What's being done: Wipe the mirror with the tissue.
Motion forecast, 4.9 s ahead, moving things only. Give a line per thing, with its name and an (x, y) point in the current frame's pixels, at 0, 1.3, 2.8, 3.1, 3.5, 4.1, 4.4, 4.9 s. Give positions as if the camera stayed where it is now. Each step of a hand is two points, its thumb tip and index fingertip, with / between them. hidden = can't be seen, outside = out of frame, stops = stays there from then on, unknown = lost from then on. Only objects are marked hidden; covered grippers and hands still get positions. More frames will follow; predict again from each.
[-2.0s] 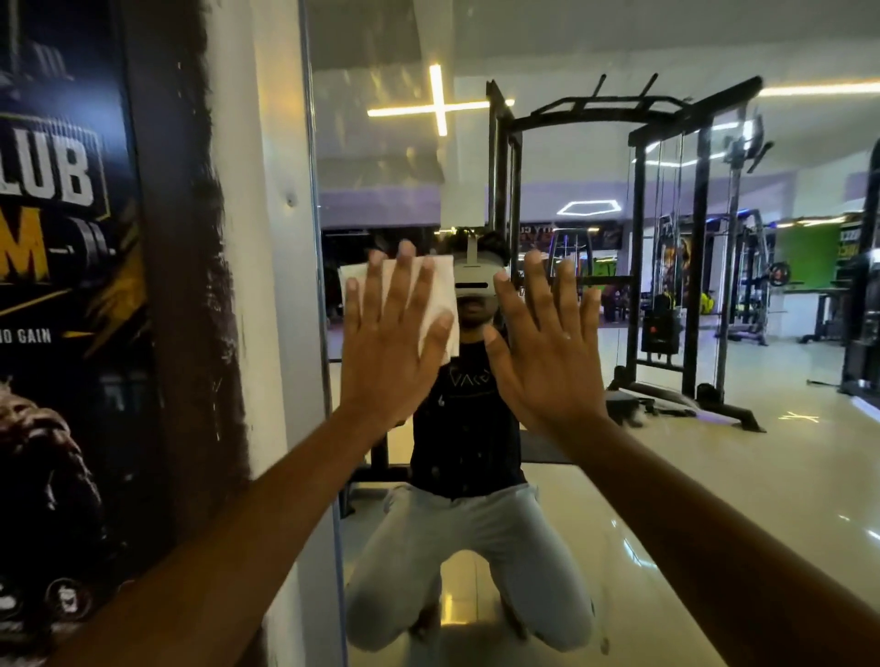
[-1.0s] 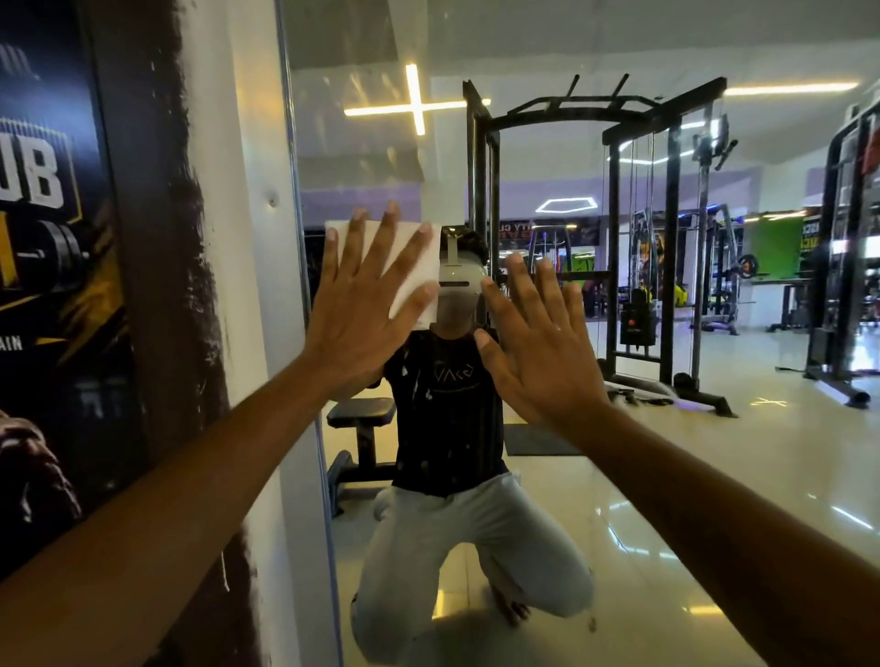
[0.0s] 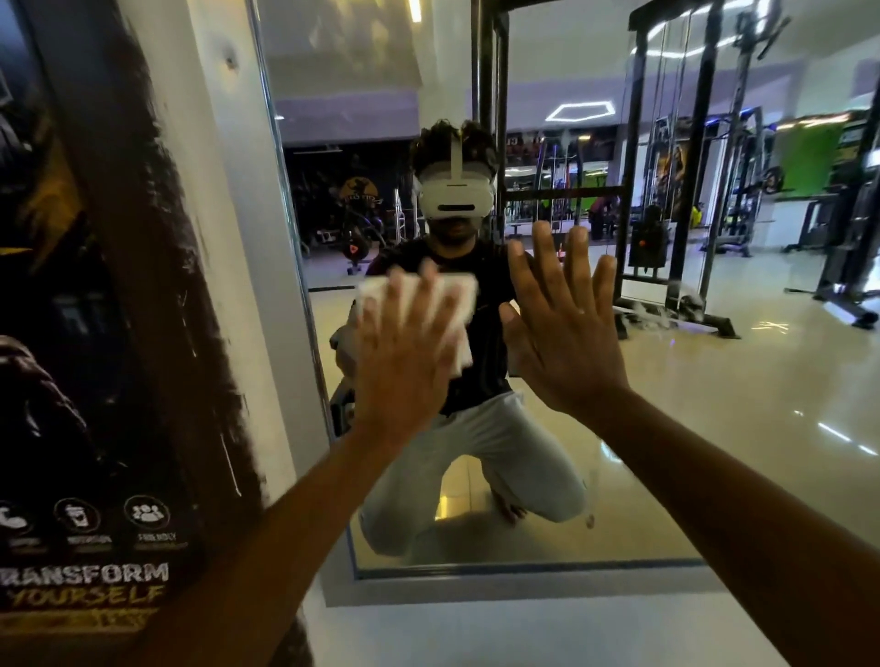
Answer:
white folded tissue: (415, 320) (445, 352) (619, 216) (635, 231) (670, 328) (669, 330) (652, 288) (704, 349)
left hand: (456, 334)/(449, 279) (469, 373)/(476, 323) (632, 226)/(646, 163) (654, 234)/(644, 175) (679, 351)/(697, 295) (699, 342)/(683, 292) (682, 290)/(652, 242) (722, 374)/(728, 320)
right hand: (516, 304)/(529, 243) (526, 340)/(545, 280) (708, 278)/(719, 211) (725, 283)/(726, 217) (775, 295)/(773, 230) (792, 312)/(797, 252) (803, 313)/(805, 253) (808, 316)/(804, 257)

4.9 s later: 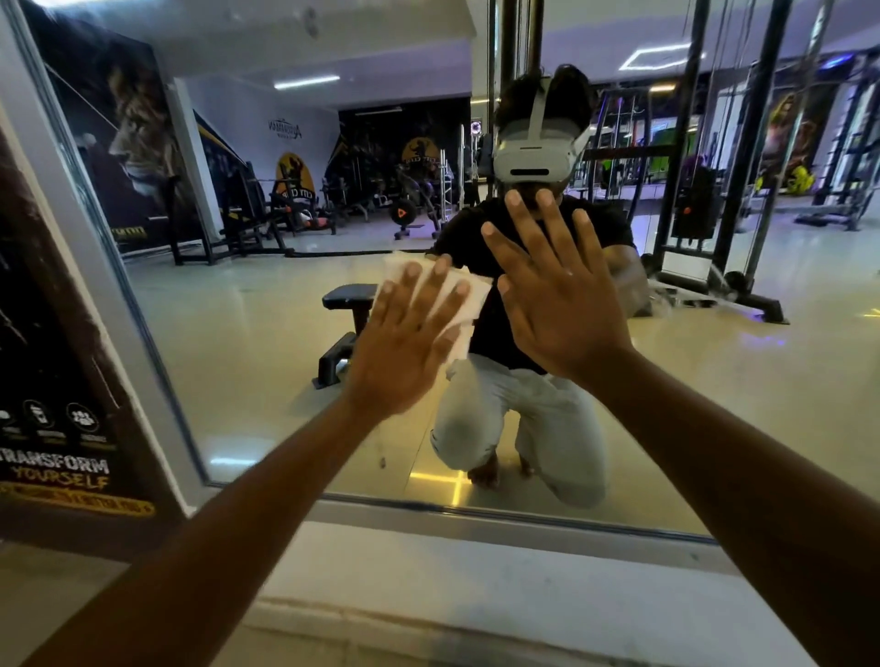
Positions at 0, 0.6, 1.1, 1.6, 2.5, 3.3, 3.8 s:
white folded tissue: (430, 303) (348, 246) (382, 261) (376, 204) (350, 124) (440, 120) (596, 208)
left hand: (451, 329)/(457, 276) (369, 251)/(343, 201) (419, 275)/(397, 218) (409, 218)/(402, 147) (380, 122)/(358, 58) (459, 110)/(424, 50) (627, 217)/(629, 147)
right hand: (507, 272)/(498, 211) (506, 271)/(498, 210) (495, 252)/(498, 189) (491, 215)/(504, 141) (514, 222)/(517, 153) (667, 215)/(671, 136) (679, 215)/(698, 127)

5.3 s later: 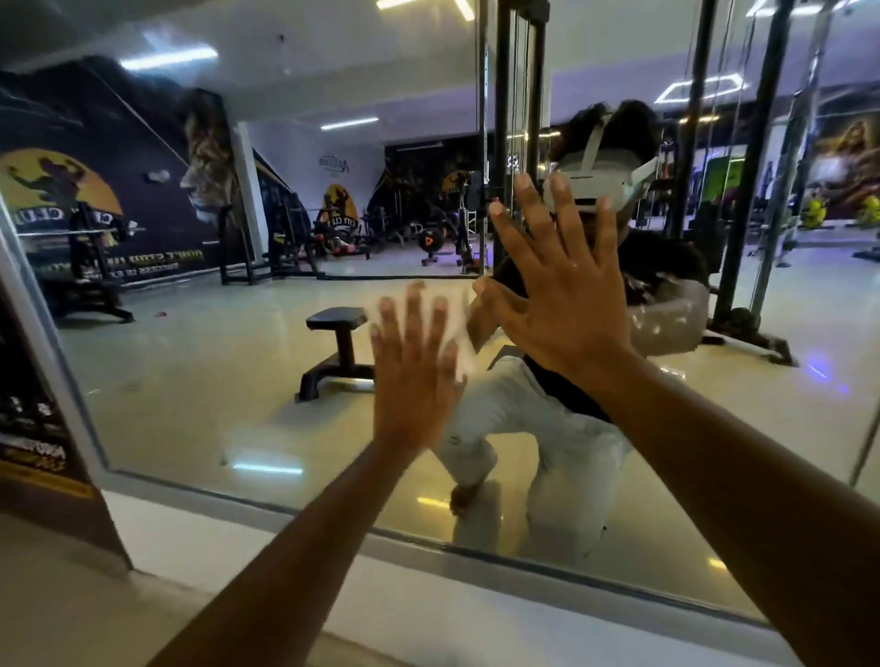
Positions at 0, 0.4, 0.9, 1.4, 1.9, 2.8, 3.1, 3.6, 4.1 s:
white folded tissue: (419, 327) (422, 362) (368, 336) (352, 290) (407, 315) (387, 233) (431, 307) (477, 227) (663, 297)
left hand: (450, 340)/(431, 290) (453, 382)/(447, 330) (385, 349)/(383, 303) (381, 303)/(358, 253) (436, 332)/(425, 275) (411, 245)/(410, 185) (453, 330)/(462, 275) (508, 231)/(482, 173) (692, 327)/(709, 257)
right hand: (486, 274)/(511, 194) (488, 280)/(519, 214) (482, 292)/(507, 230) (480, 294)/(508, 228) (482, 294)/(509, 229) (530, 256)/(553, 183) (546, 261)/(561, 185) (651, 266)/(671, 188) (809, 246)/(833, 160)

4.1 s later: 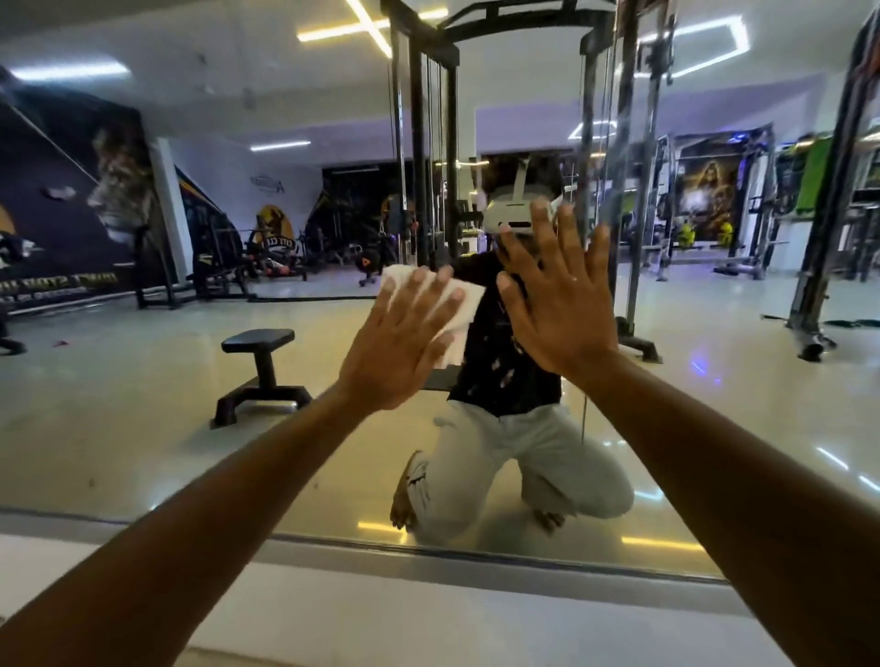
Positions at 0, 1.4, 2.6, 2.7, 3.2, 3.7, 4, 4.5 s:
white folded tissue: (426, 311) (440, 257) (428, 268) (409, 242) (440, 301) (505, 404) (500, 399) (463, 329)
left hand: (448, 333)/(455, 281) (465, 269)/(445, 224) (472, 288)/(462, 223) (446, 247)/(418, 183) (477, 315)/(459, 263) (519, 433)/(547, 388) (524, 423)/(541, 374) (492, 333)/(480, 286)
right hand: (505, 274)/(513, 217) (524, 300)/(533, 245) (528, 306)/(538, 248) (529, 304)/(538, 248) (564, 327)/(575, 271) (573, 338)/(583, 283) (579, 342)/(585, 288) (586, 351)/(590, 297)

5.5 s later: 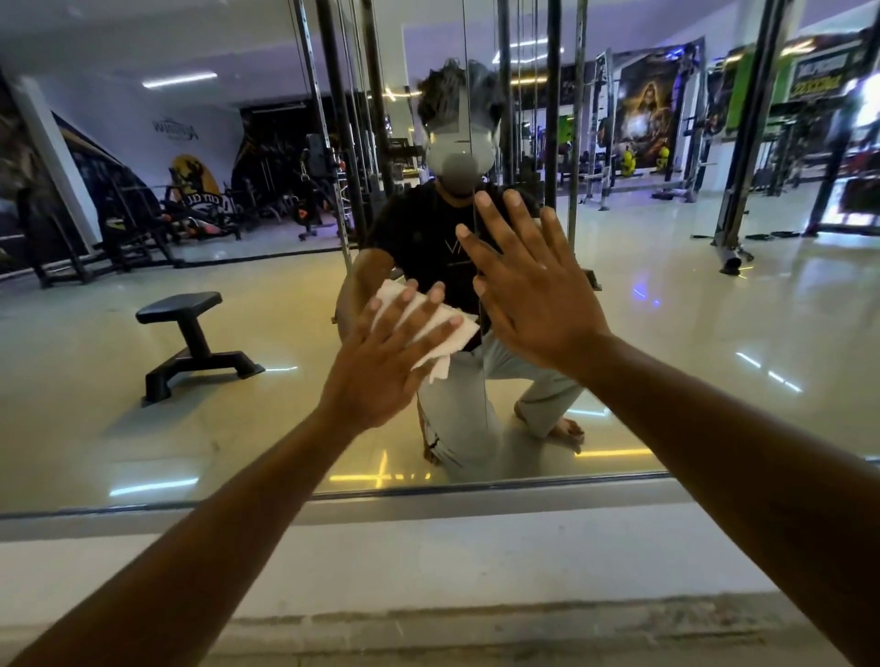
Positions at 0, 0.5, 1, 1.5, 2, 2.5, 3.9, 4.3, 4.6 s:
white folded tissue: (418, 326) (366, 246) (397, 136) (536, 129) (614, 183) (632, 96) (605, 305) (611, 306) (607, 285)
left hand: (436, 357)/(455, 308) (395, 264)/(393, 205) (435, 132)/(402, 72) (585, 136)/(573, 60) (641, 217)/(649, 150) (651, 109)/(664, 29) (627, 328)/(627, 271) (639, 325)/(639, 269) (643, 297)/(624, 246)
right hand: (482, 274)/(471, 217) (489, 264)/(483, 206) (526, 220)/(541, 141) (649, 172)/(671, 84) (693, 168)/(692, 94) (731, 93)/outside (710, 267)/(728, 202) (703, 270)/(722, 206) (710, 266)/(729, 205)

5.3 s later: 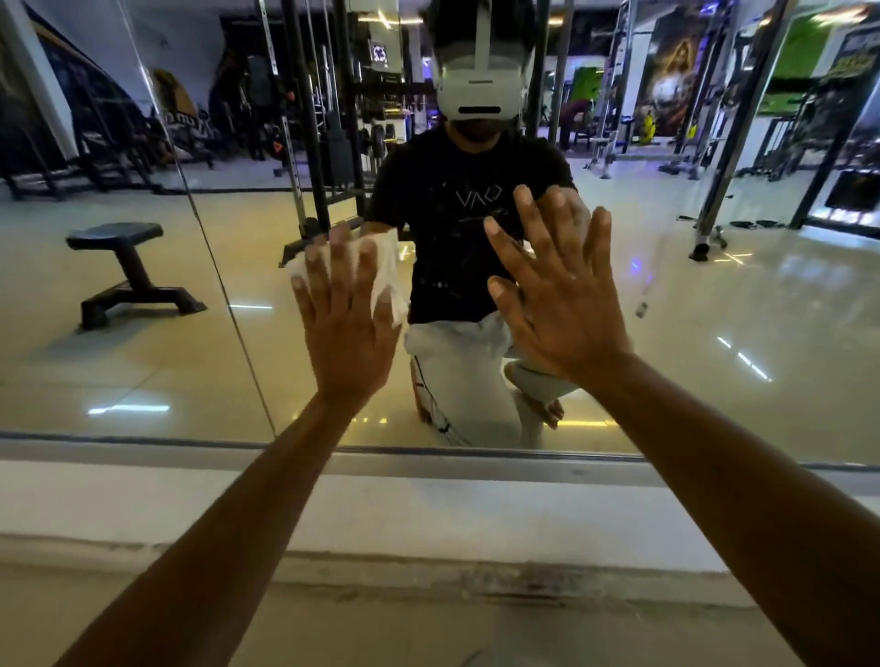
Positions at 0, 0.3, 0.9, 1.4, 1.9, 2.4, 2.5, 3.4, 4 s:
white folded tissue: (349, 279) (344, 286) (477, 282) (460, 203) (466, 99) (513, 40) (517, 49) (547, 249) (590, 96)
left hand: (379, 287)/(350, 237) (381, 294)/(360, 242) (499, 312)/(509, 253) (487, 214)/(484, 143) (506, 101)/(467, 28) (547, 48)/outside (541, 72)/outside (555, 280)/(578, 225) (637, 102)/(593, 36)
right hand: (504, 274)/(508, 213) (509, 277)/(511, 217) (561, 217)/(580, 139) (602, 169)/(621, 77) (628, 137)/(643, 40) (628, 103)/outside (630, 105)/(653, 0) (690, 167)/(721, 78) (753, 175)/(802, 85)

